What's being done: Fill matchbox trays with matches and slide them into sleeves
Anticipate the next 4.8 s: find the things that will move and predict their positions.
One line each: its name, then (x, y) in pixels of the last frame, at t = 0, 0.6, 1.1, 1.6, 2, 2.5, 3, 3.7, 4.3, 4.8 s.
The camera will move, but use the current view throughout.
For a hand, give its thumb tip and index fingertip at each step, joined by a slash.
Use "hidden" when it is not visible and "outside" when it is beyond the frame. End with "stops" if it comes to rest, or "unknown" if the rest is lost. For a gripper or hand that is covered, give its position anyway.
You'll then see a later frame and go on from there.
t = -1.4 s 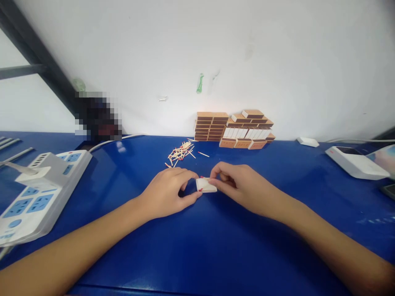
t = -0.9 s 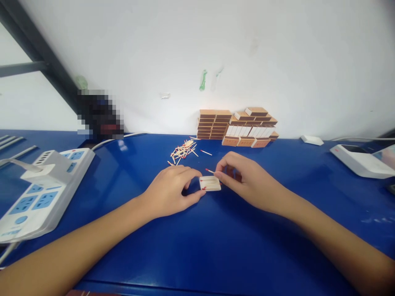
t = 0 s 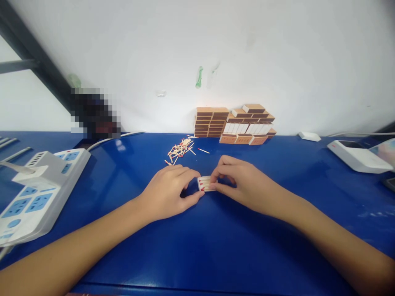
white matchbox tray: (208, 183) (209, 185) (205, 179) (206, 184) (206, 184) (204, 182) (200, 173) (206, 181) stops
small bunch of red-tipped matches: hidden hidden hidden hidden hidden (188, 150) (206, 165) (207, 181) (206, 178) hidden
left hand: (202, 192)/(200, 182) (202, 192)/(201, 182) (199, 188)/(199, 177) (200, 192)/(198, 182) (199, 192)/(198, 182) (198, 190)/(197, 180) (194, 182)/(192, 172) (199, 191)/(198, 180) (198, 188)/(197, 178) (198, 186)/(196, 176)
right hand: (212, 184)/(214, 186) (218, 173)/(205, 172) (213, 162)/(211, 165) (196, 148)/(201, 156) (193, 151)/(197, 156) (190, 151)/(194, 150) (210, 164)/(216, 168) (218, 179)/(221, 181) (214, 176)/(214, 179) (225, 157)/(228, 161)

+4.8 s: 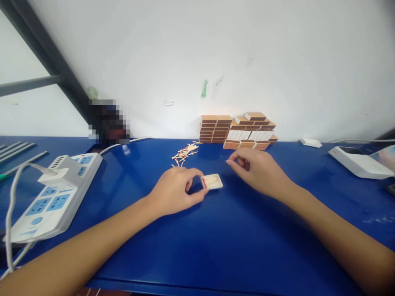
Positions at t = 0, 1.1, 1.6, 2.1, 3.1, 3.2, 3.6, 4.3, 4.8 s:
small bunch of red-tipped matches: hidden (220, 170) (212, 182) hidden hidden hidden hidden hidden hidden
small bunch of red-tipped matches: hidden hidden hidden hidden hidden hidden (191, 150) (218, 172) (215, 183)
right hand: (231, 161)/(234, 166) (223, 168)/(228, 171) (220, 180)/(218, 181) (220, 168)/(223, 172) (207, 158)/(207, 159) (200, 157)/(199, 156) (194, 150)/(194, 150) (224, 168)/(230, 174) (224, 181)/(223, 185)

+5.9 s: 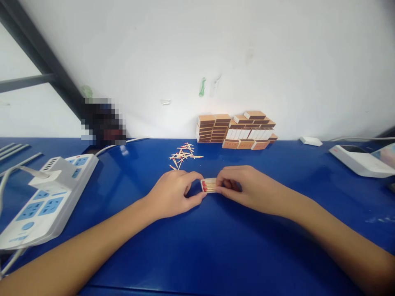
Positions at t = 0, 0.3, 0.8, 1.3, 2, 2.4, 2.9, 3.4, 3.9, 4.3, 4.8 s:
white matchbox tray: (211, 185) (211, 187) (206, 179) (213, 187) (210, 184) (209, 183) (205, 179) (209, 183) (205, 178) (206, 182) (210, 185)
red-tipped match: hidden hidden (197, 157) (213, 183) hidden hidden hidden hidden hidden hidden hidden
red-tipped match: hidden hidden hidden (206, 164) (205, 163) (217, 161) (213, 168) hidden hidden hidden hidden
red-tipped match: hidden hidden hidden (195, 157) (195, 157) (195, 157) (195, 157) (195, 157) (201, 157) (206, 180) (209, 184)
left hand: (204, 194)/(203, 184) (204, 194)/(204, 185) (198, 187)/(198, 179) (205, 194)/(204, 185) (203, 194)/(203, 184) (201, 190)/(200, 181) (198, 188)/(199, 179) (201, 192)/(202, 183) (199, 189)/(199, 179) (199, 190)/(199, 181) (201, 193)/(202, 183)
right hand: (219, 187)/(223, 192) (217, 183)/(219, 188) (200, 157)/(202, 158) (217, 181)/(223, 184) (207, 162)/(210, 165) (218, 163)/(213, 161) (216, 164)/(219, 166) (216, 163)/(214, 165) (205, 156)/(208, 160) (213, 180)/(214, 183) (216, 183)/(217, 188)

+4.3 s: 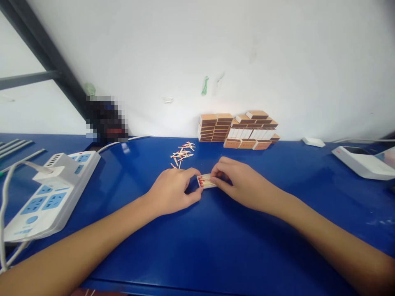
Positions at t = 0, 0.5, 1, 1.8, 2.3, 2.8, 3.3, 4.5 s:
white matchbox tray: (207, 181) (211, 184) (211, 187) (210, 182) (211, 184) (211, 185) (212, 185) (219, 201)
small bunch of red-tipped matches: hidden hidden (186, 154) (214, 175) (212, 181) (210, 184) hidden hidden
left hand: (200, 189)/(200, 180) (202, 192)/(203, 183) (203, 195)/(205, 185) (201, 191)/(203, 180) (202, 192)/(204, 182) (202, 193)/(204, 183) (201, 189)/(203, 180) (208, 210)/(210, 200)
right hand: (214, 179)/(215, 183) (217, 182)/(218, 187) (187, 156)/(193, 157) (219, 176)/(223, 179) (220, 180)/(220, 183) (218, 182)/(215, 186) (219, 161)/(220, 164) (173, 165)/(186, 166)

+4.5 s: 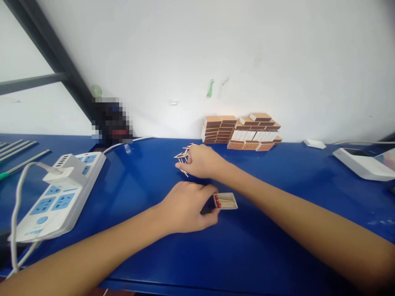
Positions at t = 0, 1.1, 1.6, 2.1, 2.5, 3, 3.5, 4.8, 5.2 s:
white matchbox tray: (225, 201) (212, 183) (222, 197) (219, 191) (216, 184) (216, 187) (217, 185) (218, 189) (219, 189)
small bunch of red-tipped matches: (183, 170) (210, 182) hidden hidden hidden hidden hidden hidden hidden
small bunch of red-tipped matches: hidden hidden (187, 163) (195, 163) (225, 171) (214, 184) (217, 184) (217, 188) (218, 188)
left hand: (215, 209)/(216, 200) (205, 190)/(204, 183) (214, 204)/(213, 194) (211, 199)/(209, 188) (208, 192)/(209, 182) (209, 194)/(209, 184) stops
right hand: (178, 165)/(191, 167) (218, 180)/(222, 185) (189, 162)/(197, 165) (198, 165)/(203, 167) (230, 170)/(233, 177) (220, 184)/(220, 186) (224, 182)/(224, 185) (221, 185)/(222, 188) (221, 185)/(222, 189)

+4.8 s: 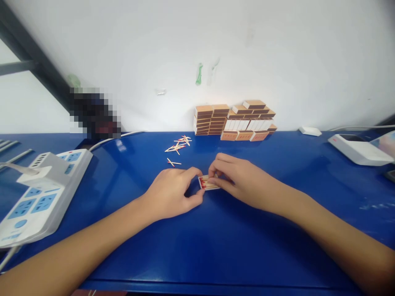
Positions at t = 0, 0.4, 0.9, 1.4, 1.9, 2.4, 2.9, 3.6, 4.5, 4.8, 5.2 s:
white matchbox tray: (209, 183) (210, 182) (218, 198) (207, 178) (220, 199) (210, 184) (204, 176) (200, 172) (199, 171) (201, 173) (202, 173)
red-tipped match: (176, 163) (176, 163) (174, 163) (207, 170) hidden hidden hidden hidden hidden hidden hidden
red-tipped match: (171, 163) (171, 163) (171, 163) (171, 163) (171, 163) (182, 166) hidden hidden hidden hidden hidden
red-tipped match: hidden hidden hidden hidden hidden hidden hidden hidden (196, 150) (199, 170) hidden
left hand: (202, 190)/(201, 181) (201, 190)/(201, 180) (206, 206)/(210, 194) (200, 188)/(200, 178) (210, 207)/(211, 194) (202, 192)/(201, 184) (198, 184)/(197, 177) (196, 180)/(194, 174) (195, 179)/(193, 172) (197, 180)/(195, 173) (197, 181)/(195, 173)
right hand: (211, 178)/(213, 181) (211, 178)/(213, 182) (181, 166)/(184, 164) (212, 167)/(217, 171) (196, 158)/(194, 160) (183, 162)/(187, 165) (194, 157)/(197, 160) (209, 152)/(213, 156) (201, 149)/(205, 153) (205, 166)/(208, 170) (188, 149)/(188, 150)

